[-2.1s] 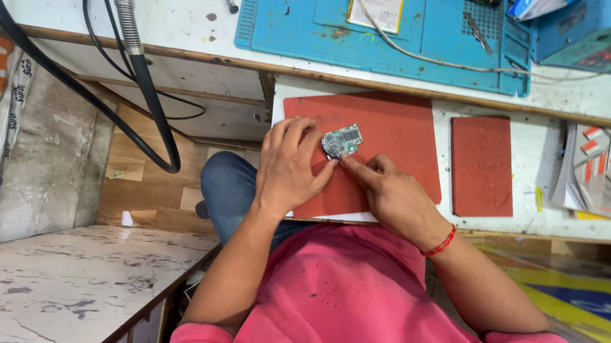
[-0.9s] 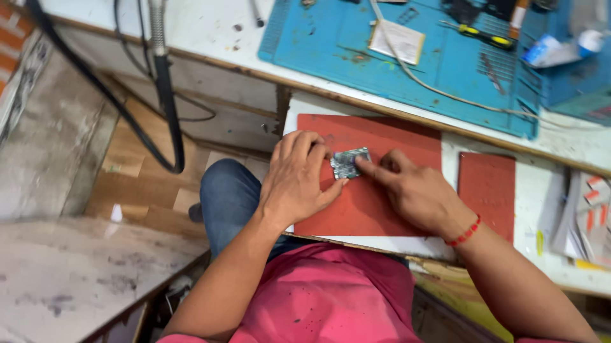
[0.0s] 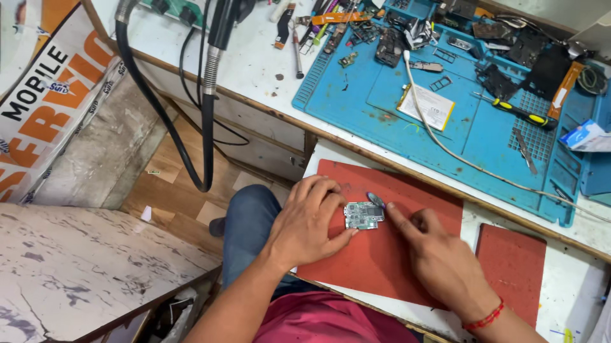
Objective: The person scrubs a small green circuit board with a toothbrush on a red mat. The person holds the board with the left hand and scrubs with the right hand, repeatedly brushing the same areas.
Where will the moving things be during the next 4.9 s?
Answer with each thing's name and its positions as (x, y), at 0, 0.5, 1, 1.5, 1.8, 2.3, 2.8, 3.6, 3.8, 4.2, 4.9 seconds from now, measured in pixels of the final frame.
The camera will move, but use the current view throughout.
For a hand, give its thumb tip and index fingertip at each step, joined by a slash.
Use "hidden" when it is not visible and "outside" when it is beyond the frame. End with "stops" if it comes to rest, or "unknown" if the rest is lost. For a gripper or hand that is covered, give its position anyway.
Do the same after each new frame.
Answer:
purple toothbrush: (377, 200) (375, 198) (372, 200) (376, 207) (359, 223) (355, 217) (363, 218) (350, 224) (371, 209) (385, 195) (346, 227)
right hand: (416, 241)/(385, 201) (411, 244)/(384, 207) (407, 245)/(384, 207) (417, 257)/(388, 213) (403, 262)/(372, 224) (399, 260)/(369, 224) (402, 261)/(374, 223) (397, 256)/(367, 219) (412, 255)/(383, 216) (412, 242)/(394, 205) (391, 256)/(362, 221)

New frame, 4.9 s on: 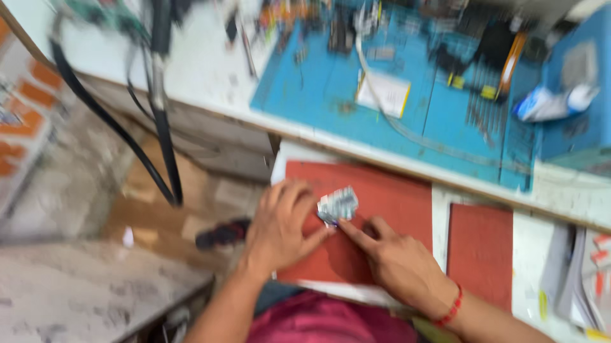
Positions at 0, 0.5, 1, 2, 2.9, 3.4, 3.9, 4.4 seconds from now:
small green circuit board: (338, 205) (342, 202) (345, 204) (341, 204) (340, 204) (342, 214) (344, 216) (347, 217)
purple toothbrush: (329, 218) (332, 215) (346, 208) (347, 204) (349, 208) (358, 199) (356, 210) (343, 221)
left hand: (336, 226)/(318, 189) (336, 226)/(321, 192) (338, 229)/(324, 195) (333, 227)/(317, 196) (332, 229)/(316, 196) (334, 235)/(321, 205) stops
right hand: (377, 242)/(345, 210) (383, 239)/(347, 207) (390, 240)/(355, 206) (392, 243)/(357, 208) (374, 251)/(357, 215) (381, 247)/(367, 212) (385, 252)/(367, 216) (377, 259)/(354, 225)

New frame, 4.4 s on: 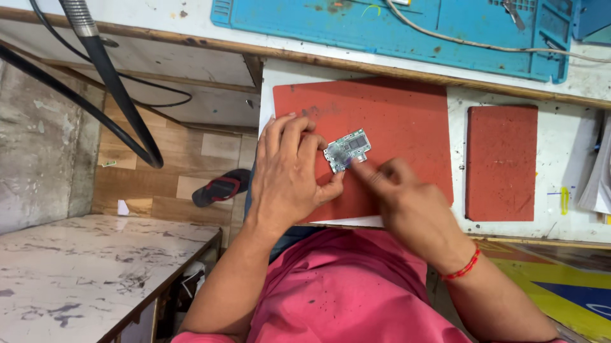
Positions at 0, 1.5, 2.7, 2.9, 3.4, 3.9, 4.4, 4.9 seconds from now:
purple toothbrush: (343, 157) (356, 147) (351, 136) (345, 150) (356, 136) (360, 123) (352, 134) (347, 146)
right hand: (385, 189)/(356, 159) (385, 182)/(366, 146) (392, 180)/(365, 147) (387, 185)/(358, 156) (394, 178)/(369, 147) (390, 170)/(369, 136) (389, 173)/(364, 140) (385, 186)/(358, 151)

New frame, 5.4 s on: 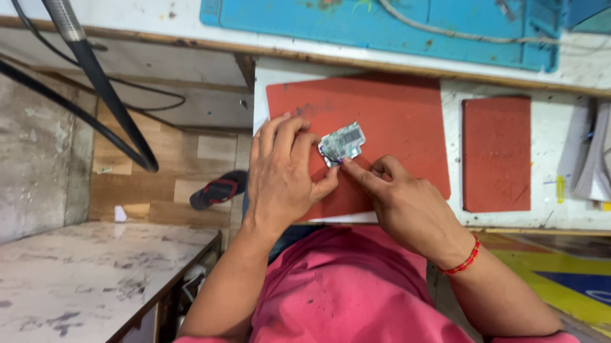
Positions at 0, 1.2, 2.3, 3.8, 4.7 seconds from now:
purple toothbrush: (332, 154) (351, 143) (361, 152) (340, 140) (328, 156)
right hand: (374, 184)/(346, 156) (381, 187)/(360, 147) (387, 180)/(368, 144) (382, 176)/(352, 145) (371, 189)/(342, 163)

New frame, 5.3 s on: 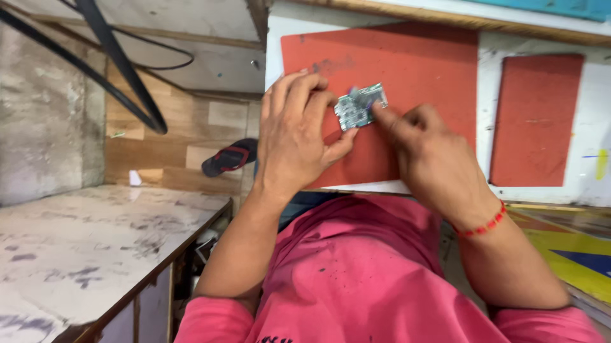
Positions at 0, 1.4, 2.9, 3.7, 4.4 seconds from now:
purple toothbrush: (363, 100) (348, 122) (379, 94) (357, 109) (362, 126)
right hand: (401, 144)/(377, 112) (386, 154)/(363, 124) (419, 139)/(394, 103) (402, 147)/(370, 115) (400, 163)/(371, 127)

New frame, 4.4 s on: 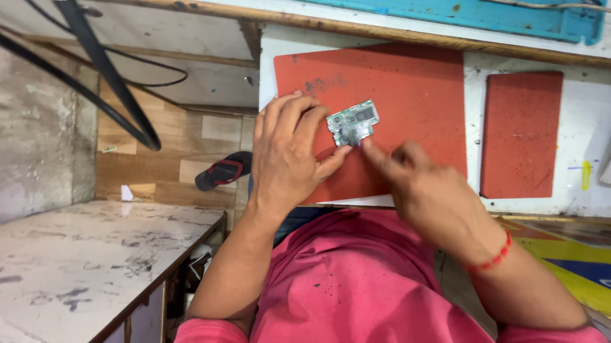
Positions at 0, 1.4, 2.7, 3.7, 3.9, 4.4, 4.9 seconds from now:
small green circuit board: (352, 123) (349, 121) (344, 123) (346, 122) (343, 123) (347, 128) (332, 121)
purple toothbrush: (352, 136) (344, 124) (362, 109) (345, 118) (344, 128) (345, 130) (340, 120)
left hand: (342, 150)/(324, 111) (340, 150)/(319, 116) (338, 152)/(318, 117) (337, 150)/(319, 115) (338, 149)/(318, 110) (335, 152)/(316, 117) (331, 150)/(310, 115)
right hand: (392, 173)/(362, 137) (393, 160)/(357, 128) (400, 155)/(374, 116) (386, 156)/(356, 122) (391, 169)/(357, 134) (386, 163)/(354, 129) (384, 159)/(357, 124)

